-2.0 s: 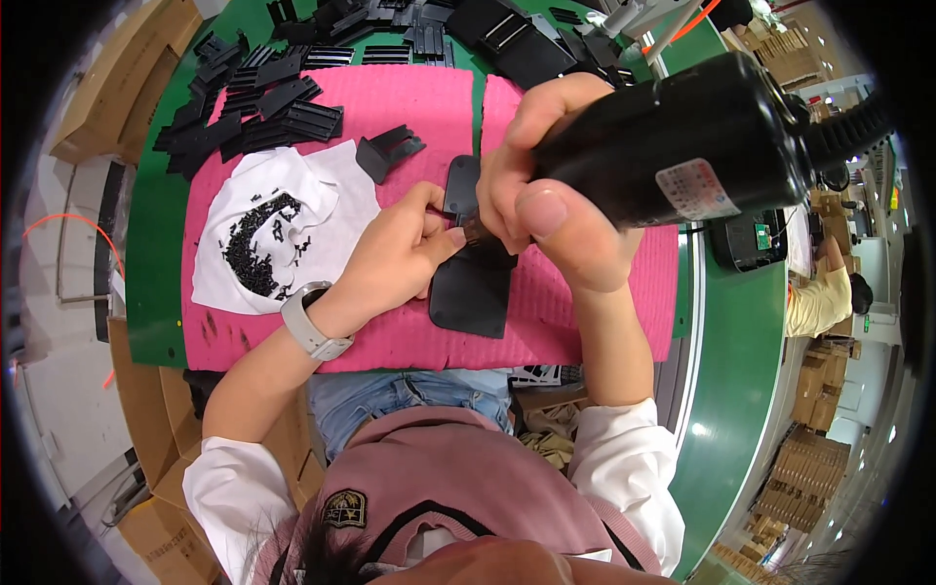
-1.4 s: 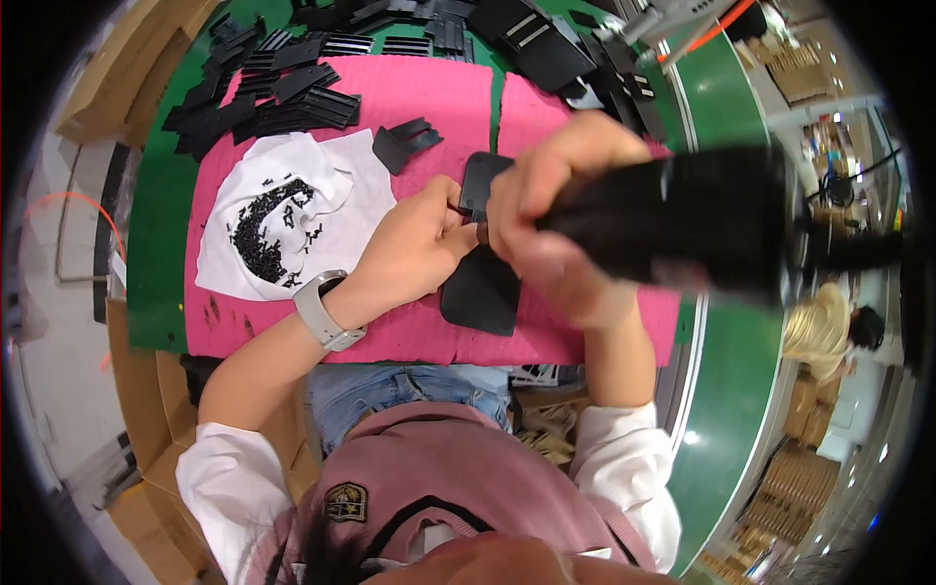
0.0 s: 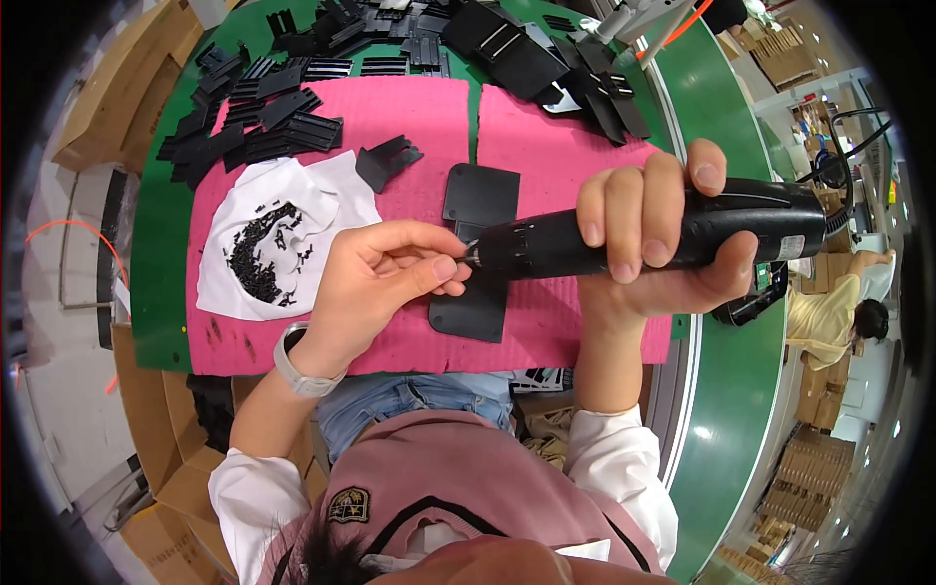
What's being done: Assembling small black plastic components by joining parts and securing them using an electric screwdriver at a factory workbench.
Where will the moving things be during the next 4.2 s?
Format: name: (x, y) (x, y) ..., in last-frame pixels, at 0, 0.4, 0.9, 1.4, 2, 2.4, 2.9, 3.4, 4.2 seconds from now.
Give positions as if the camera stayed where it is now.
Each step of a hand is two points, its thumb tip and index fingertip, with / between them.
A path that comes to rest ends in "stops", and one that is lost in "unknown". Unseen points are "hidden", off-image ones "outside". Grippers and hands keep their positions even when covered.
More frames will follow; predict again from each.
black electric screwdriver: (643, 234) (652, 236) (645, 229) (683, 204) (670, 211) (673, 213) (647, 230) (671, 256) (671, 256)
black plastic hinged plate: (474, 241) (474, 241) (474, 241) (476, 251) (477, 252) (476, 253) (456, 232) (348, 286) hidden
black plastic hinged plate: hidden hidden (467, 58) (467, 58) (467, 58) (467, 58) (467, 58) (467, 58) (444, 43)
left hand: (448, 266)/(458, 248) (448, 267)/(450, 238) (460, 283)/(459, 245) (461, 284)/(448, 226) (460, 284)/(451, 229) (458, 282)/(451, 227) (419, 257)/(403, 222) (367, 310)/(304, 224) (146, 399)/(151, 395)
right hand: (766, 255)/(719, 162) (749, 255)/(706, 162) (736, 234)/(695, 152) (683, 222)/(639, 147) (613, 242)/(600, 186) (570, 232)/(581, 185) (630, 232)/(668, 181) (401, 335)/(422, 292) (448, 85)/(486, 34)

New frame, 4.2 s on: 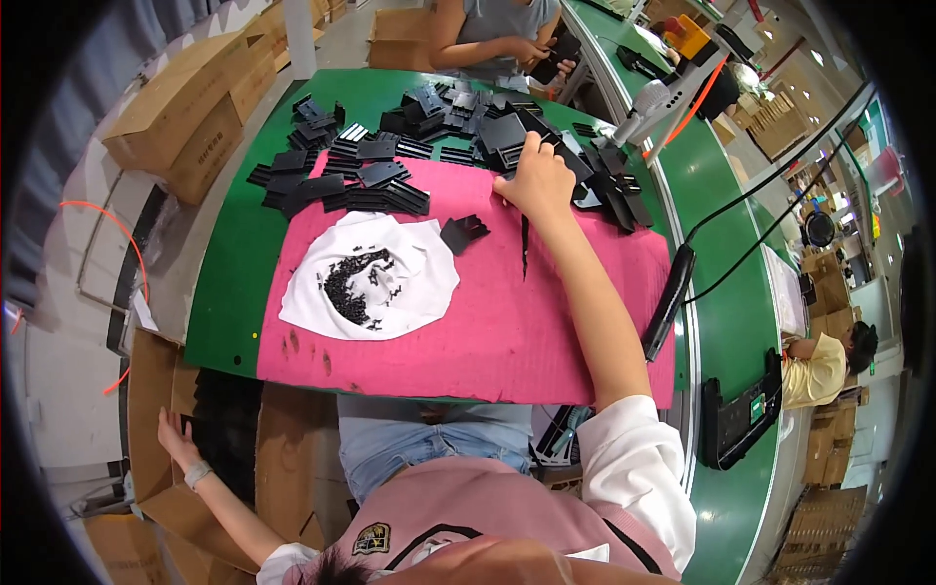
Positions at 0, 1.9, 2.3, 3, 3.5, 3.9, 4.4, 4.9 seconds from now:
black electric screwdriver: (668, 300) (668, 300) (668, 300) (668, 300) (666, 305) (672, 275) (696, 278) (676, 270)
black plastic hinged plate: (506, 146) (374, 239) (407, 269) (527, 301) stops
small black slotted bracket: hidden (443, 190) (411, 263) (532, 290) (539, 294) stops
left hand: (159, 404)/(164, 403) (342, 215)/(357, 207) (390, 240)/(403, 225) (350, 274)/(347, 262) (347, 256)/(338, 254) (370, 253)/(368, 254) (531, 285)/(532, 287) (525, 309)/(523, 297)
right hand: (504, 181)/(535, 142) (450, 216)/(445, 192) (433, 291)/(415, 264) (545, 314)/(546, 292) (663, 283)/(696, 279) (675, 260)/(668, 248) (768, 294)/(746, 212) (722, 293)/(699, 231)

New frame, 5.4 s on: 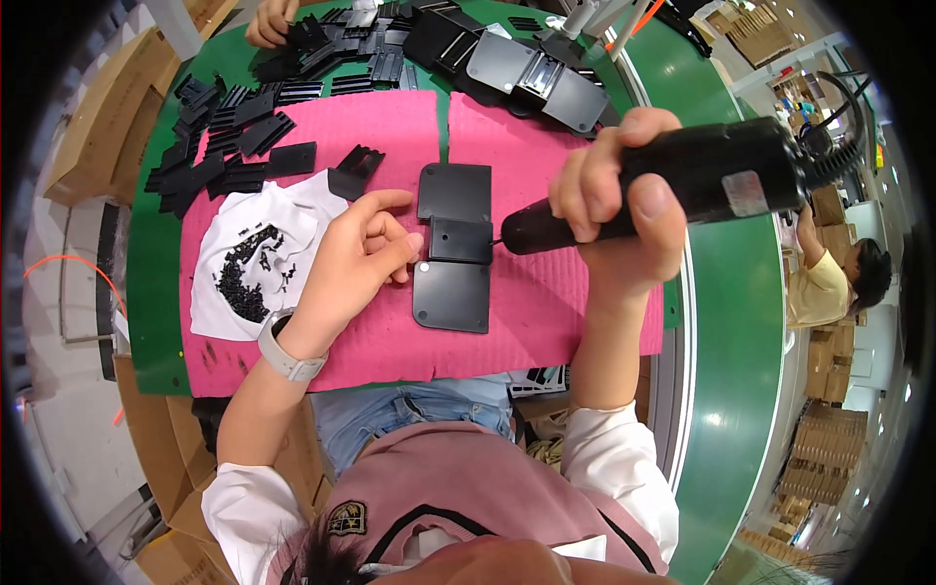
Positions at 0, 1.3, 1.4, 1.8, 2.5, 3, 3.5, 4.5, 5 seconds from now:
black electric screwdriver: (658, 183) (668, 231) (656, 230) (628, 228) (623, 206) (562, 148) (542, 128) (651, 153) (638, 207)
black plastic hinged plate: (453, 247) (453, 247) (453, 247) (453, 247) (453, 247) (453, 256) (454, 258) (443, 248) (427, 290)
small black slotted bracket: (461, 240) (461, 240) (461, 240) (461, 240) (461, 240) (461, 240) (461, 240) (452, 244) (487, 278)
left hand: (418, 242)/(414, 206) (424, 236)/(422, 221) (432, 246)/(434, 233) (431, 249)/(444, 237) (432, 252)/(437, 214) (436, 240)/(429, 219) (431, 243)/(425, 222) (432, 235)/(418, 214) (390, 294)/(382, 243)
right hand: (643, 188)/(629, 120) (715, 244)/(676, 166) (722, 249)/(685, 168) (716, 241)/(676, 168) (698, 191)/(662, 131) (444, 185)/(471, 136) (417, 188)/(442, 140) (585, 148)/(571, 95) (488, 293)/(485, 213)

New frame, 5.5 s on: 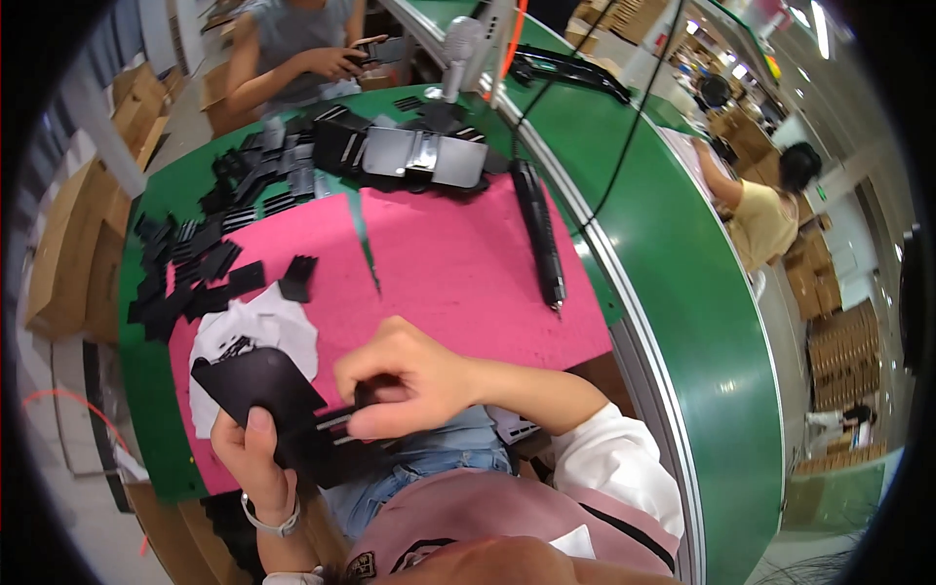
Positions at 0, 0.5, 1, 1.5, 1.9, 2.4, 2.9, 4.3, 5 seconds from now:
black electric screwdriver: (538, 234) (538, 234) (538, 234) (538, 234) (538, 234) (538, 234) (538, 234) (538, 204) (428, 219)
black plastic hinged plate: (300, 421) (194, 556) hidden hidden hidden hidden hidden hidden hidden
black plastic hinged plate: (424, 156) (408, 154) (365, 283) (224, 391) (220, 374) (307, 294) (332, 292) (355, 338) (355, 338)
small black slotted bracket: (246, 276) (246, 276) (246, 276) (246, 276) (242, 282) (318, 285) (345, 279) (368, 326) (368, 326)
left hand: (240, 411)/(249, 387) (185, 557)/(192, 551) (175, 547)/(176, 537) (229, 414)/(206, 382) (206, 379)/(204, 354) (302, 311)/(294, 274) (348, 305)/(329, 266) (236, 341)/(237, 346) (314, 304)/(324, 296)
right hand: (355, 435)/(346, 405) (434, 177)/(435, 128) (386, 323)/(381, 248) (255, 410)/(226, 356) (260, 280)/(238, 273) (324, 251)/(335, 221) (341, 268)/(354, 244) (523, 210)/(520, 169) (579, 210)/(451, 140)

